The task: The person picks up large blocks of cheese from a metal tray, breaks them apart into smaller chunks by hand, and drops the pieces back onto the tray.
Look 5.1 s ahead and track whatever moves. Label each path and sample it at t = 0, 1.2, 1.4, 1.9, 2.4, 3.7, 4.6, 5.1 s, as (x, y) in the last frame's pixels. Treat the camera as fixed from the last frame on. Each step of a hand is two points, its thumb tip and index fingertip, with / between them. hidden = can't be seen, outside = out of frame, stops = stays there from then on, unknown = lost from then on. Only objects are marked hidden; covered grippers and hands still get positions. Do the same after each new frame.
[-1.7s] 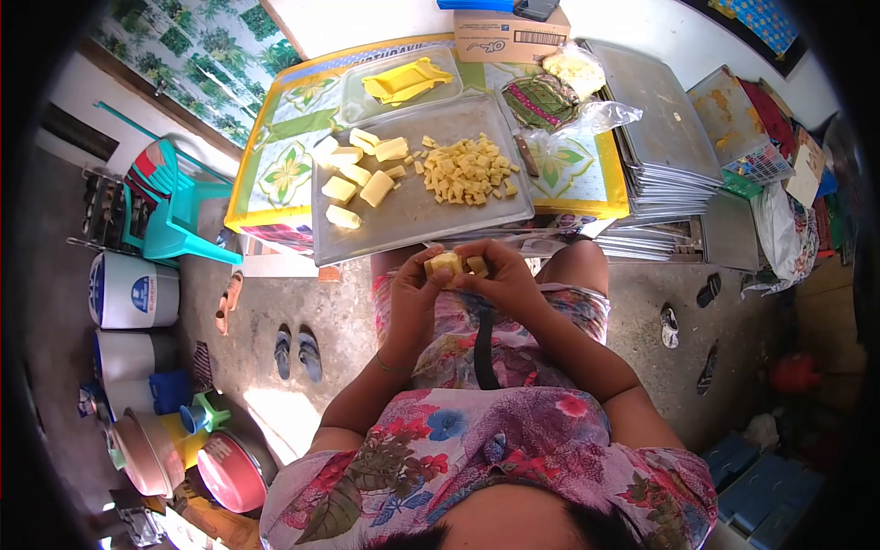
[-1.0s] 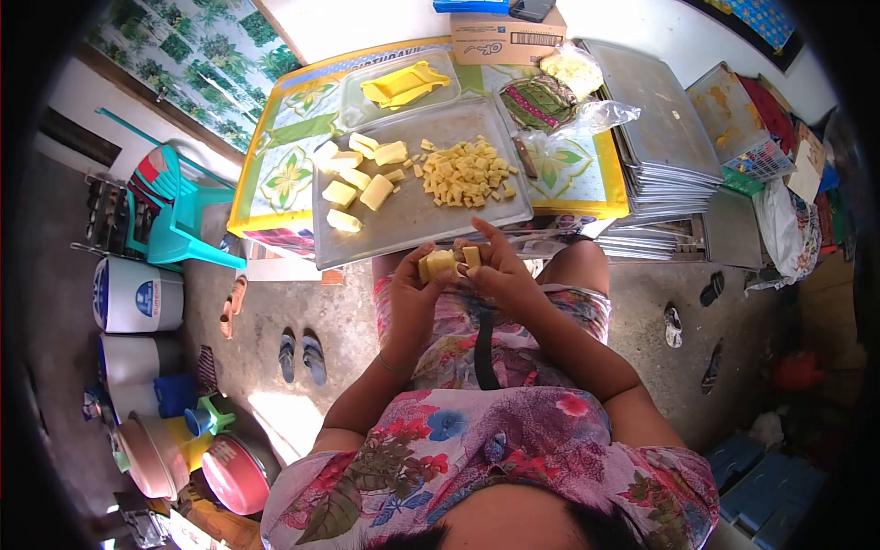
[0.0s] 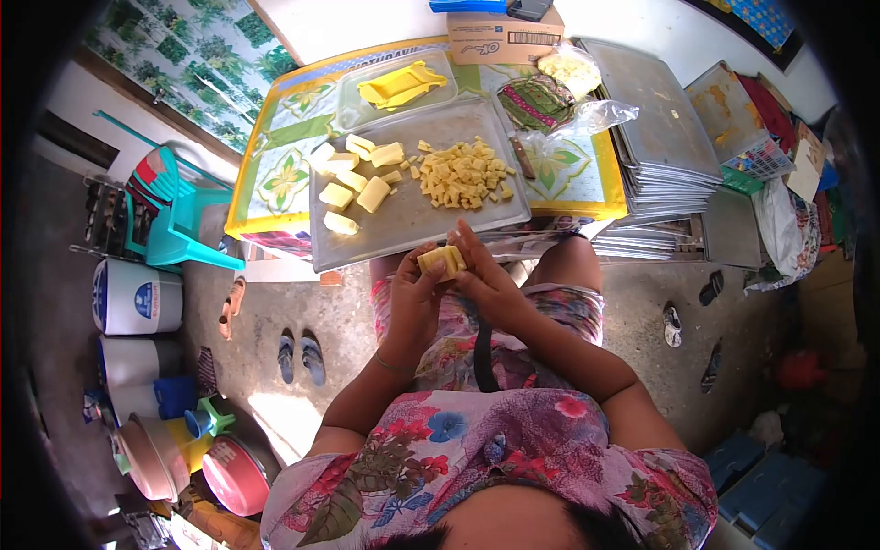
pale yellow cheese block: (441, 261) (405, 173) (406, 168) (409, 163) (402, 147) (421, 159) (432, 208) (433, 215)
left hand: (438, 262)/(435, 246) (422, 173)/(402, 158) (427, 170)/(403, 154) (423, 163)/(408, 152) (413, 147)/(398, 136) (425, 167)/(417, 149) (422, 199)/(430, 194) (423, 203)/(431, 199)
right hand: (460, 275)/(464, 223) (437, 171)/(441, 153) (436, 164)/(443, 147) (433, 165)/(432, 157) (433, 133)/(430, 134) (437, 157)/(434, 151) (453, 189)/(447, 193) (450, 189)/(445, 199)

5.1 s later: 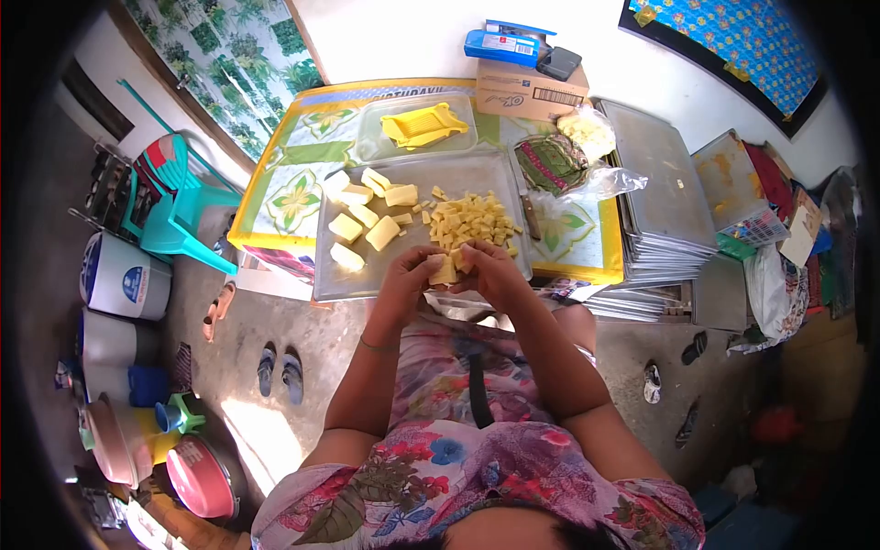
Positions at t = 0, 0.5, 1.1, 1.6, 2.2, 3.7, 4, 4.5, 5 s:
pale yellow cheese block: (444, 269) (451, 281) (444, 285) (441, 274) (438, 278) (435, 284) (440, 287) (450, 259) (457, 245)
left hand: (437, 257)/(444, 253) (452, 267)/(452, 266) (438, 269)/(448, 266) (431, 276)/(431, 256) (427, 276)/(430, 259) (424, 276)/(431, 265) (427, 275)/(436, 269) (435, 264)/(439, 246) (443, 249)/(450, 230)
right hand: (465, 247)/(458, 255) (465, 257)/(462, 266) (462, 263)/(459, 269) (450, 270)/(447, 263) (452, 265)/(446, 264) (446, 273)/(441, 267) (449, 267)/(443, 267) (449, 267)/(449, 254) (464, 246)/(462, 236)

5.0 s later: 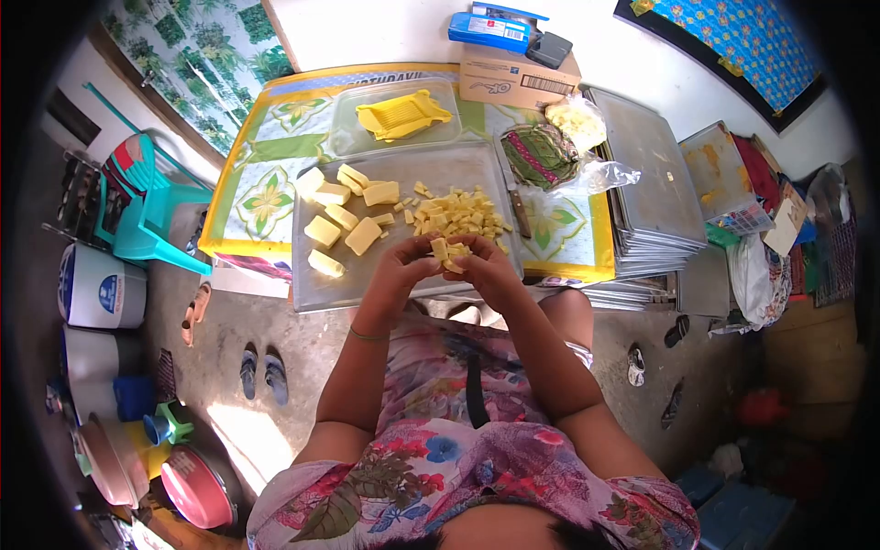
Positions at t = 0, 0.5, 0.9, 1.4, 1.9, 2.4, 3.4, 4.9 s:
pale yellow cheese block: (448, 254) (453, 242) (457, 238) (449, 202) hidden hidden hidden hidden
pale yellow cheese slab: (363, 235) (363, 235) (363, 235) (363, 235) (363, 235) (388, 246) (448, 272) (442, 263)
left hand: (434, 261)/(440, 237) (441, 238)/(447, 227) (447, 229)/(452, 224) (438, 211)/(444, 192) (418, 231)/(421, 212) (389, 222)/(383, 213) (439, 269)/(451, 270) (462, 279)/(455, 264)
right hand: (457, 256)/(453, 242) (461, 235)/(456, 230) (467, 224)/(462, 225) (466, 202)/(463, 184) (482, 252)/(483, 231) (493, 289)/(491, 275) (478, 281)/(479, 268) (495, 285)/(493, 271)

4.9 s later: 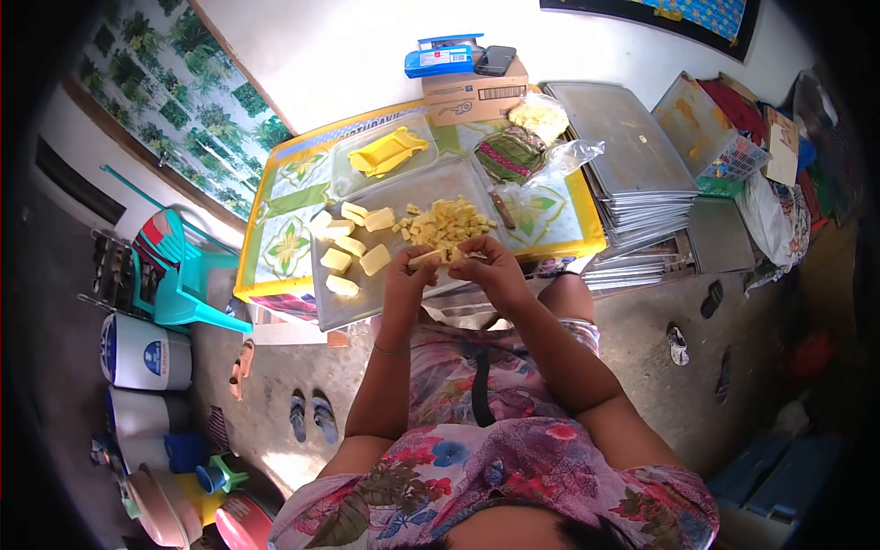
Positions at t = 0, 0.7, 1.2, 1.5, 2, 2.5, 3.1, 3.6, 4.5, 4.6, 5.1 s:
pale yellow cheese slab: (429, 258) (430, 261) (434, 265) (444, 264) (439, 261) (428, 257) (441, 256) (443, 255) (429, 238) (423, 230) (430, 219)
left hand: (436, 260)/(432, 251) (435, 267)/(425, 253) (431, 271)/(432, 258) (442, 267)/(444, 255) (439, 264)/(434, 250) (432, 262)/(423, 247) (443, 264)/(440, 248) (442, 261)/(443, 247) (430, 231)/(427, 225) (427, 224)/(423, 216) (421, 211)/(419, 205)
right hand: (464, 259)/(462, 249) (455, 251)/(450, 248) (446, 256)/(443, 252) (465, 254)/(459, 248) (462, 261)/(463, 252) (449, 261)/(449, 252) (464, 255)/(464, 250) (452, 255)/(453, 241) (441, 221)/(440, 220) (438, 213)/(437, 215) (424, 208)/(425, 197)

